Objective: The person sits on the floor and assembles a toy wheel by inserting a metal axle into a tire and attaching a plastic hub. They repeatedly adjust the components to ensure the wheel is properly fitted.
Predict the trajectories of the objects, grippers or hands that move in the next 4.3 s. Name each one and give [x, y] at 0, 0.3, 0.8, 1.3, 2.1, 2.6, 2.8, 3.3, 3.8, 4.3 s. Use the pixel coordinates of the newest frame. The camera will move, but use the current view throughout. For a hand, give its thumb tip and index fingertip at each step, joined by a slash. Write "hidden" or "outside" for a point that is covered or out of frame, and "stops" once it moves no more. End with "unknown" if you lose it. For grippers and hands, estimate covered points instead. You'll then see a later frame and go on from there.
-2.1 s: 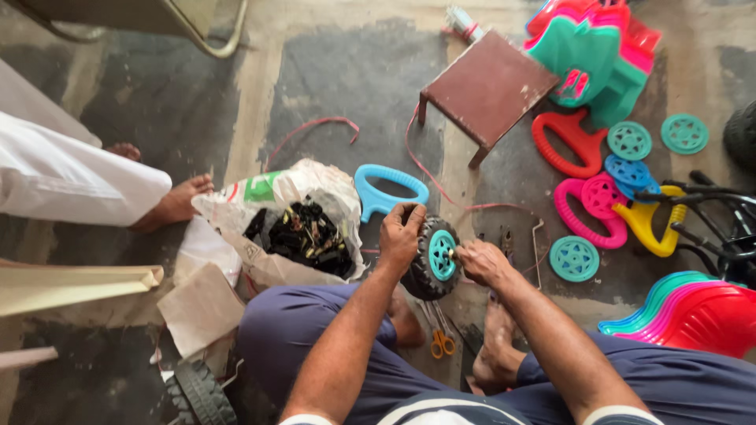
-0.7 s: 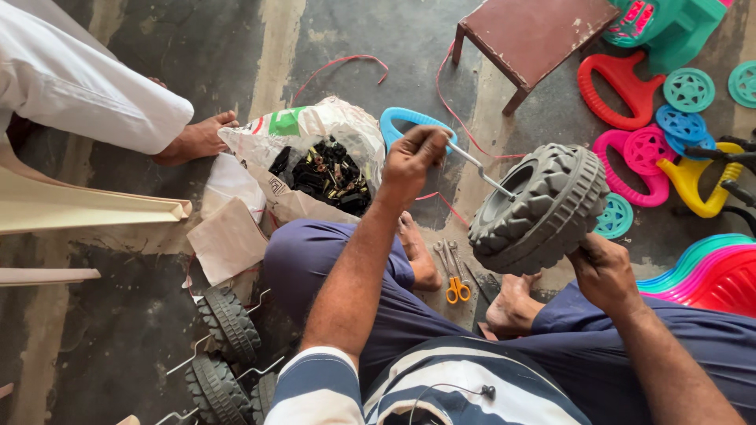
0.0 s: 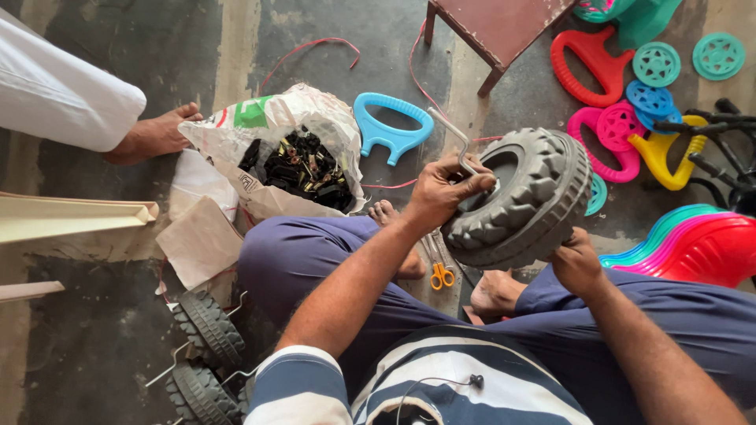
black toy tire: [520, 198] [524, 185] [460, 179] [434, 191] [411, 182] [405, 182] [403, 182] [395, 184] [397, 184] [411, 185]
bent metal axle: [461, 144] [480, 125] [439, 153] [455, 156] [444, 174] [440, 178] [440, 178] [433, 179] [433, 176] [435, 161]
left hand: [486, 179]/[487, 174] [449, 134]/[468, 121] [439, 209]/[437, 153] [407, 193]/[439, 166] [414, 198]/[409, 153] [406, 199]/[408, 151] [405, 199]/[408, 151] [401, 198]/[403, 152] [399, 195]/[397, 149] [420, 176]/[401, 143]
right hand: [542, 238]/[538, 247] [543, 236]/[536, 236] [440, 233]/[438, 230] [401, 255]/[402, 233] [517, 205]/[521, 200] [490, 209]/[493, 200] [484, 181]/[484, 177] [469, 178]/[470, 173] [429, 181]/[437, 176] [437, 192]/[434, 186]

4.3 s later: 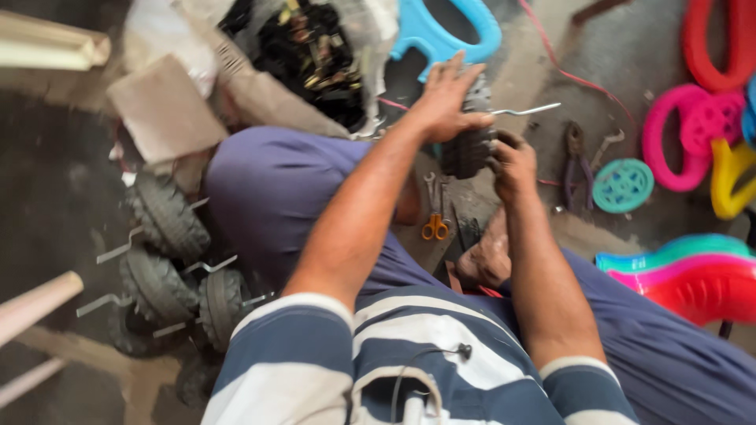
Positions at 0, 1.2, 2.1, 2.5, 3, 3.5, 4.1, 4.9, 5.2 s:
black toy tire: [468, 124] [455, 123] [471, 122] [469, 119] [458, 123] [446, 124] [446, 123] [479, 122] [468, 113]
bent metal axle: [515, 112] [506, 132] [508, 129] [507, 128] [502, 133] [494, 133] [492, 127] [526, 124] [502, 109]
teal plastic wheel hub: [622, 185] [622, 185] [618, 185] [615, 186] [632, 150] [585, 127] [538, 132] [557, 124] [526, 111]
left hand: [488, 124]/[482, 65] [461, 124]/[480, 78] [474, 112]/[478, 79] [475, 108]/[479, 78] [471, 111]/[477, 76] [466, 112]/[469, 76] [464, 104]/[464, 73] [516, 87]/[505, 59] [495, 70]/[491, 38]
right hand: [493, 142]/[492, 130] [483, 132]/[484, 123] [590, 190]/[648, 188] [578, 199]/[653, 184] [655, 167]/[640, 146] [593, 146]/[591, 133] [546, 149]/[538, 142] [570, 136]/[569, 125] [524, 134]/[531, 123]

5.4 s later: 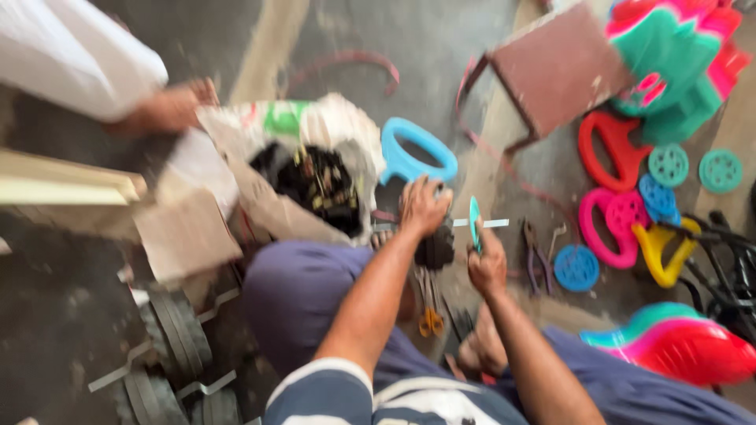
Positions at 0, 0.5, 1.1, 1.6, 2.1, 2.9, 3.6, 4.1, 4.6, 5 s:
black toy tire: [433, 230] [420, 226] [427, 216] [425, 226] stops
teal plastic wheel hub: [475, 223] [462, 225] [446, 214] [440, 227] [436, 233] [438, 231] [458, 222] [462, 223] [460, 228] [452, 228]
left hand: [447, 196]/[438, 182] [435, 193]/[431, 182] [428, 185]/[429, 173] [438, 222]/[418, 181] [437, 204]/[417, 185] [436, 200]/[416, 183] [433, 199]/[415, 181] stops
right hand: [474, 247]/[479, 219] [452, 246]/[466, 217] [440, 263]/[453, 210] [435, 281]/[447, 223] [437, 257]/[454, 238] [433, 252]/[445, 217] [438, 244]/[471, 211] [455, 226]/[478, 214] [455, 226]/[476, 221] [436, 230]/[473, 225]

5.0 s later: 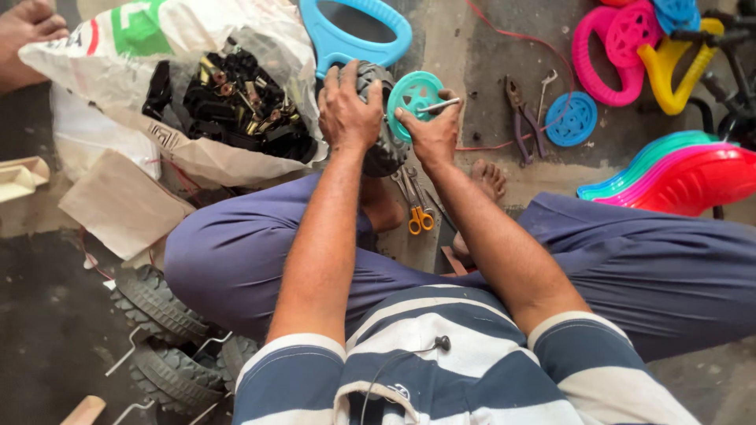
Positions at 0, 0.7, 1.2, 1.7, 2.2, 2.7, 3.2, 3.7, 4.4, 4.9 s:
black toy tire: [378, 120] [367, 126] [376, 130] [376, 127] [374, 127] [363, 127] [367, 126] [365, 126] stops
bent metal axle: [432, 107] [443, 111] [434, 99] [415, 102] [395, 111] [407, 102] [409, 102] [407, 102] [401, 106] [400, 105]
teal plastic wheel hub: [416, 104] [413, 115] [419, 105] [482, 75] [379, 54] [351, 38] [355, 38] [355, 40] [377, 57] [431, 38]
small black spacer: hidden hidden hidden hidden hidden hidden [411, 100] [404, 104] [392, 110] [392, 108]
left hand: [377, 83]/[353, 58] [386, 99]/[383, 82] [398, 79]/[389, 77] [379, 85]/[386, 68] [359, 62]/[347, 55] [340, 60]/[336, 57] [343, 60]/[339, 57] [344, 61]/[338, 58] [359, 71]/[352, 61] [375, 85]/[352, 54]
right hand: [397, 112]/[441, 93] [421, 110]/[435, 99] [447, 107]/[450, 105] [491, 91]/[500, 83] [404, 87]/[423, 53] [389, 118]/[400, 87] [406, 105]/[420, 80] [411, 105]/[431, 81] [480, 59]/[477, 56] [441, 51]/[445, 46]

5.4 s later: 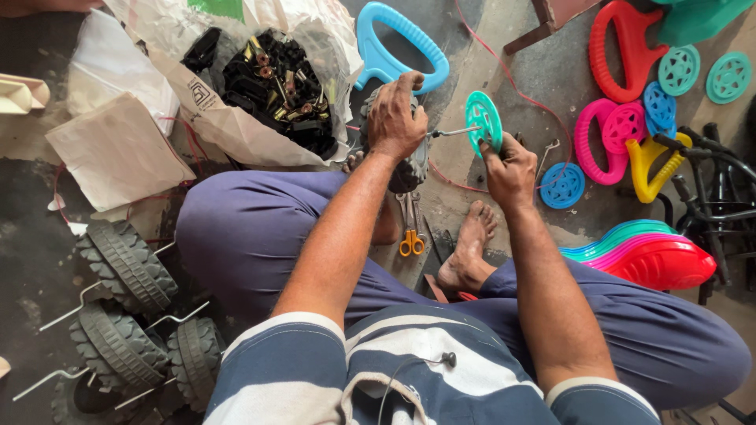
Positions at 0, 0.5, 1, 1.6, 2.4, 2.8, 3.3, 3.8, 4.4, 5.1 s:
bent metal axle: [446, 132] [460, 127] [454, 128] [454, 125] [456, 125] [460, 126] [461, 129] [472, 137] [467, 134] [460, 130]
teal plastic wheel hub: [483, 125] [444, 124] [428, 137] [422, 131] [426, 131] [427, 133] [438, 129] [446, 135] [447, 137] [441, 130]
left hand: [421, 107]/[419, 77] [413, 92]/[412, 77] [412, 93]/[415, 78] [409, 89]/[413, 76] [410, 93]/[414, 78] [415, 98]/[418, 81] [418, 112]/[423, 95] [434, 131]/[439, 120] [427, 131]/[430, 115] [424, 122]/[424, 107]
right hand: [485, 142]/[487, 135] [437, 157]/[448, 129] [439, 164]/[435, 135] [426, 141]/[425, 133] [424, 151]/[429, 122] [430, 135]/[428, 139] [438, 137]/[436, 138] [456, 147]/[461, 142] [462, 142]/[456, 147] [442, 145]/[446, 146]

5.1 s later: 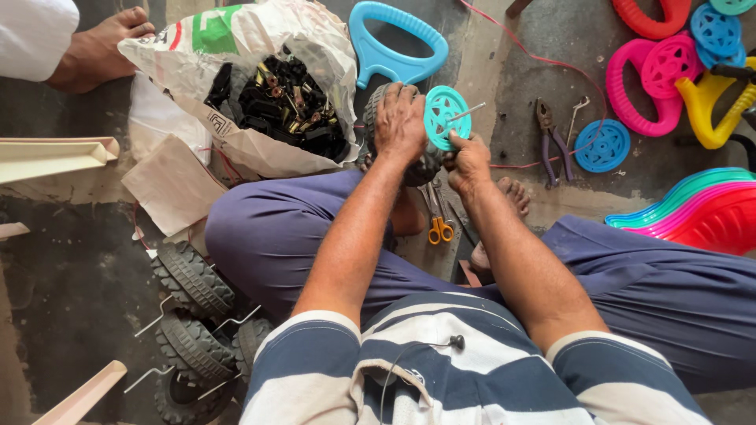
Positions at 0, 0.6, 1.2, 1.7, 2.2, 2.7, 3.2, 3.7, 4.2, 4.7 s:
bent metal axle: [461, 113] [465, 113] [445, 171] [446, 168] [435, 157] [438, 158] [444, 153] stops
teal plastic wheel hub: [446, 118] [456, 117] [491, 144] [484, 136] stops
bent metal axle: [572, 123] [572, 123] [572, 123] [572, 123] [572, 123] [572, 123] [572, 123] [568, 124] [575, 44] [521, 73]
left hand: [423, 114]/[421, 100] [417, 122]/[424, 96] [423, 131]/[387, 94] [422, 118]/[389, 89] [420, 113]/[388, 86] [421, 113]/[391, 86] [426, 108]/[396, 82] [426, 105]/[397, 87] [417, 90]/[402, 83] [414, 90]/[399, 82]
right hand: [452, 132]/[457, 132] [472, 124]/[462, 122] [498, 151]/[498, 155] [416, 149]/[417, 151] [441, 159]/[440, 165] [477, 184]/[483, 174] [479, 176]/[487, 164] [556, 147]/[567, 144] [576, 87]/[569, 89] [510, 149]/[493, 145]

